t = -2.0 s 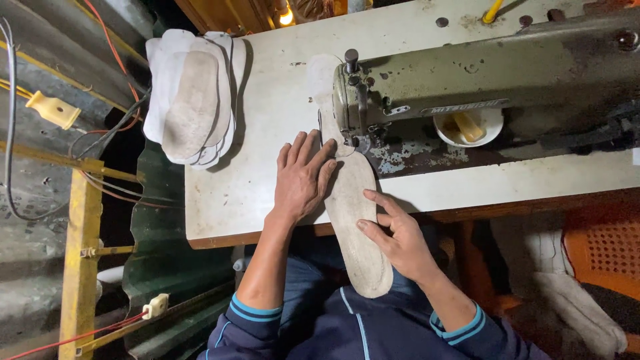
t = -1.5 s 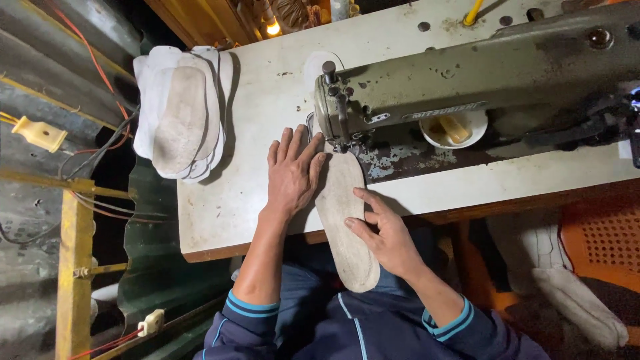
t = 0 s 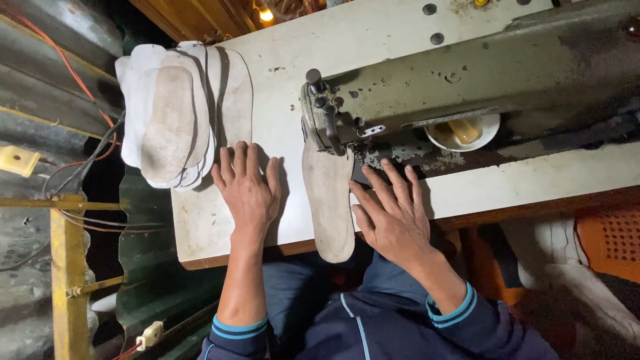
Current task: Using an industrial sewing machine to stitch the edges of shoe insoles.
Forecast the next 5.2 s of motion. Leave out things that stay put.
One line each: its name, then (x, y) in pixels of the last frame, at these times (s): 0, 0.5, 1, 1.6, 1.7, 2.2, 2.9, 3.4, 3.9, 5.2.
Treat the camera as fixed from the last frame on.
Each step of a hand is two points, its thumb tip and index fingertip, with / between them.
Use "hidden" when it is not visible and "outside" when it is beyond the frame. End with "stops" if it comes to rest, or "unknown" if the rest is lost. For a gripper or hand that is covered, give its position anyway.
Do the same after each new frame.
beige fabric insole: (329, 192) (329, 176) (326, 174) (323, 159) (322, 155) (323, 147) (321, 137) (320, 134) (321, 124) (289, 170)
whitish fabric insole: (236, 105) (238, 103) (238, 106) (250, 116) (251, 118) (167, 95) (163, 111) stops
left hand: (277, 160)/(256, 145) (266, 162)/(250, 146) (328, 199)/(328, 172) (270, 162)/(267, 151) (266, 165)/(267, 159) (122, 146)/(121, 143) (319, 155)/(317, 133) (326, 166)/(318, 135) (320, 158)/(317, 132) (304, 187)/(308, 164)
right hand: (352, 206)/(350, 185) (355, 205)/(348, 180) (354, 204)/(345, 183) (356, 205)/(342, 189) (358, 206)/(342, 193) (362, 207)/(343, 196) (349, 206)/(345, 187) (343, 211)/(347, 185) (339, 205)/(348, 181) (339, 207)/(347, 174)

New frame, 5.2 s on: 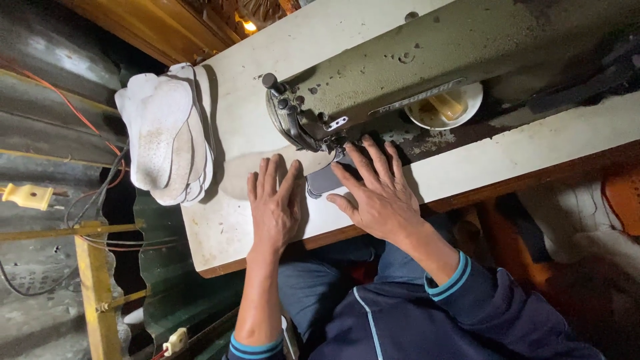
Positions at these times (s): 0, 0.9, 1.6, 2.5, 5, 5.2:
beige fabric insole: (278, 170) (326, 193) (325, 192) (319, 177) (315, 165) (317, 164)
left hand: (298, 185)/(299, 162) (340, 220)/(334, 198) (335, 244)/(324, 217) (326, 236)/(312, 205) (334, 225)/(315, 191) (332, 223)/(315, 191)
right hand: (328, 200)/(334, 166) (332, 197)/(338, 169) (342, 191)/(340, 168) (344, 188)/(342, 174) unknown

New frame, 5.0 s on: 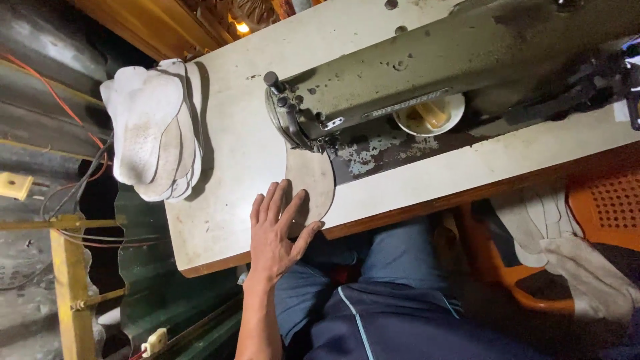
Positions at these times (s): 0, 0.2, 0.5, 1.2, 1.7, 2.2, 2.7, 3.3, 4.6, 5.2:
beige fabric insole: (305, 165) (307, 164) (306, 165) (303, 154) (300, 147) (300, 140) (297, 138) (288, 136) (270, 150) (270, 171)
left hand: (321, 224)/(304, 190) (319, 222)/(304, 190) (315, 220)/(301, 185) (309, 210)/(297, 181) (308, 205)/(297, 175) (308, 199)/(299, 171) (312, 193)/(300, 167) (297, 163)/(295, 141) (291, 179)/(285, 158) (293, 192)/(290, 171)

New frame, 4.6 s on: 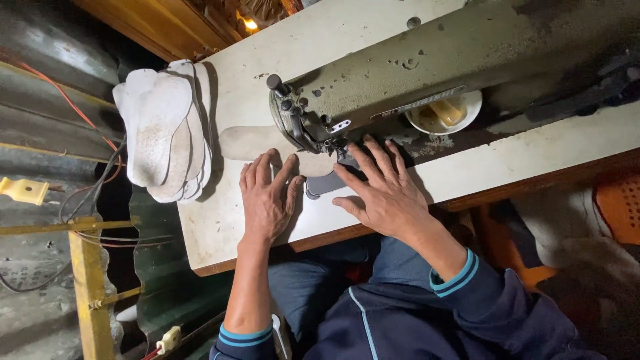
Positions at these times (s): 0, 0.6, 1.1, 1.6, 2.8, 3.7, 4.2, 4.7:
beige fabric insole: (278, 150) (279, 171) (293, 192) (314, 201) (321, 194) (320, 181) (320, 174) (323, 174)
left hand: (300, 179)/(294, 158) (303, 191)/(299, 170) (310, 204)/(303, 185) (332, 219)/(325, 197) (334, 230)/(323, 204) (337, 216)/(327, 188) (336, 208)/(325, 183) (351, 222)/(330, 189)
right hand: (335, 202)/(335, 169) (336, 204)/(335, 169) (336, 203)/(337, 170) (335, 202)/(338, 170) (336, 201)/(339, 171) (337, 201)/(340, 173) (337, 201)/(342, 176) (343, 202)/(351, 176)

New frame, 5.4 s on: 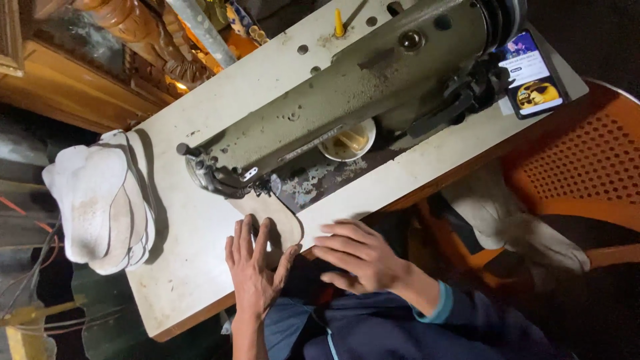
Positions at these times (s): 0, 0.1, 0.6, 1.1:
left hand: (293, 250)/(267, 221) (294, 251)/(267, 218) (290, 246)/(261, 217) (285, 240)/(258, 208)
right hand: (322, 278)/(315, 251) (366, 263)/(357, 242) (586, 95)/(601, 65) (561, 100)/(580, 62)

